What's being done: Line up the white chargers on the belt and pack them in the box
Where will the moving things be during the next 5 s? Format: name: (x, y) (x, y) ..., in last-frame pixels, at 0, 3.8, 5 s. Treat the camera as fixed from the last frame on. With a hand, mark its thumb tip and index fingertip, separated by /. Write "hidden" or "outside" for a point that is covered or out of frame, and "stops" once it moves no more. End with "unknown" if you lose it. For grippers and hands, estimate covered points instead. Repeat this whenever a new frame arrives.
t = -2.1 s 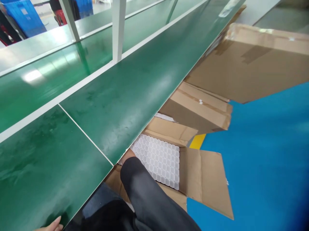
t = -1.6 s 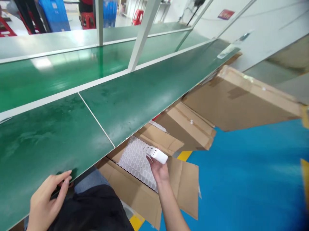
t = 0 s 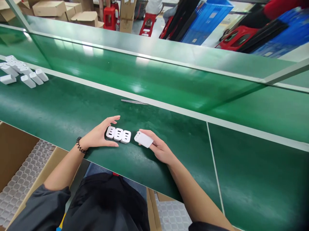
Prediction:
white USB charger: (144, 139) (133, 138) (133, 138)
white USB charger: hidden outside (181, 182)
left hand: (118, 146)/(120, 117) outside (174, 196)/(166, 162)
right hand: (145, 142)/(139, 130) outside (181, 188)/(155, 167)

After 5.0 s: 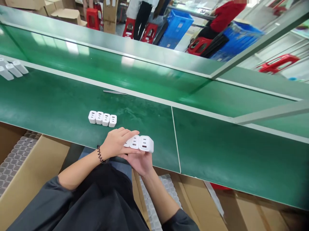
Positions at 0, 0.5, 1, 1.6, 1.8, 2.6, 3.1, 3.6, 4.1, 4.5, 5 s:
white USB charger: hidden hidden hidden (118, 135) (117, 135) (117, 134) (117, 134) (118, 130) (119, 125) (120, 122) (120, 120)
white USB charger: hidden hidden hidden (125, 137) (124, 137) (125, 136) (125, 136) (126, 131) (126, 127) (127, 124) (127, 123)
white USB charger: (127, 142) (129, 137) (133, 138) (133, 139) (133, 138) (133, 140) (133, 140) (133, 140) (141, 132) (134, 124) (131, 122)
white USB charger: (135, 142) (137, 137) (141, 140) (141, 140) (141, 140) (141, 139) (144, 143) (141, 145) (147, 134) (141, 127) (141, 126)
white USB charger: (146, 144) (148, 137) (160, 144) (148, 144) (148, 143) (149, 146) (150, 139) (150, 145) (153, 135) (147, 128) (146, 126)
left hand: (141, 152)/(138, 133) (139, 145)/(134, 131) (138, 151)/(137, 128) (117, 145)/(118, 128) (118, 145)/(118, 128) (117, 144)/(117, 128) (118, 145)/(118, 127) (130, 150)/(135, 134) (139, 138)/(141, 127) (118, 131)/(124, 109) (108, 109)/(112, 108)
right hand: (145, 146)/(130, 138) (144, 139)/(151, 125) (155, 149)/(162, 136) (146, 150)/(147, 136) (144, 151)/(149, 132) (153, 153)/(139, 138) (138, 146)/(150, 130) (141, 151)/(140, 135) (142, 137)/(143, 127) (137, 132)/(135, 120) (144, 104)/(139, 105)

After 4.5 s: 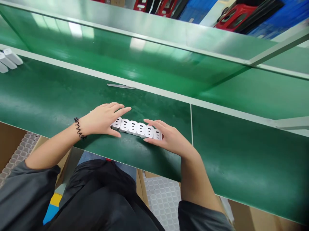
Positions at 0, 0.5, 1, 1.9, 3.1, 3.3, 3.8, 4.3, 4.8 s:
white USB charger: (117, 123) (118, 123) (118, 123) (118, 123) (121, 111) (122, 111) (124, 109) (125, 110) (121, 119)
white USB charger: (125, 125) (125, 124) (125, 124) (131, 108) (132, 106) stops
white USB charger: (133, 127) (133, 126) (133, 126) (133, 126) (133, 117) (134, 117) (137, 116) (137, 114) (129, 124)
left hand: (121, 136)/(130, 110) (110, 110)/(116, 107) (113, 115)/(119, 113) (113, 115)/(119, 112) (113, 104)/(117, 111) (114, 104)/(118, 113) (115, 104)/(123, 110) (115, 105)/(124, 109) (114, 110)/(121, 119)
right hand: (145, 138)/(143, 122) (156, 105)/(150, 104) (132, 134)/(131, 124) (131, 129)/(128, 116) (136, 123)/(134, 111) (137, 122)/(135, 114) (139, 121)/(138, 115) (138, 121)/(138, 113) (136, 127)/(130, 123)

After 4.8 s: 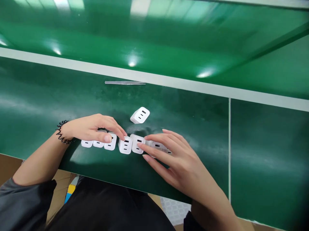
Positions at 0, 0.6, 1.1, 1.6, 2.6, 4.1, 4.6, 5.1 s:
white USB charger: (126, 145) (125, 144) (126, 142) (126, 128) (127, 115) stops
white USB charger: (138, 144) (138, 144) (139, 143) (143, 132) (151, 120) stops
left hand: (113, 142)/(126, 141) (113, 141)/(126, 141) (109, 125)/(127, 128) (116, 146)/(126, 130) (105, 109)/(122, 101) (107, 115)/(111, 120) (105, 134)/(114, 132) (107, 136)/(117, 134)
right hand: (148, 152)/(139, 146) (148, 154)/(140, 146) (138, 161)/(125, 155) (144, 152)/(133, 143) (191, 129)/(180, 128) (170, 138)/(164, 134) (168, 135)/(165, 129) (170, 134)/(166, 129)

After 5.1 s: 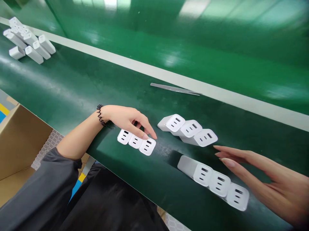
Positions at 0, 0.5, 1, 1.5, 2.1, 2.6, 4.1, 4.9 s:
white USB charger: (136, 141) (136, 141) (136, 141) (136, 141) (136, 141) (136, 141) (149, 150) (160, 154)
white USB charger: (148, 146) (148, 146) (148, 146) (148, 146) (148, 146) (150, 147) (174, 136) (174, 136)
left hand: (146, 139)/(155, 140) (146, 139)/(154, 142) (147, 140)/(155, 142) (147, 143)/(154, 142) (147, 141)/(155, 143) (150, 142)/(155, 142) (160, 120)/(158, 126) (150, 152)/(171, 145)
right hand: (222, 161)/(216, 153) (219, 162)/(214, 151) (221, 161)/(215, 151) (220, 162)/(215, 150) (223, 163)/(215, 150) (226, 168)/(232, 157) (148, 153)/(154, 146) (154, 152)/(170, 147)

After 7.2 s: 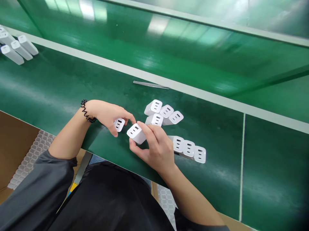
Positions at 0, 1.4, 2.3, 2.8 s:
left hand: (117, 135)/(134, 126) (120, 137)/(135, 120) (125, 138)/(139, 124) (123, 136)/(139, 125)
right hand: (135, 135)/(139, 124) (132, 140)/(136, 127) stops

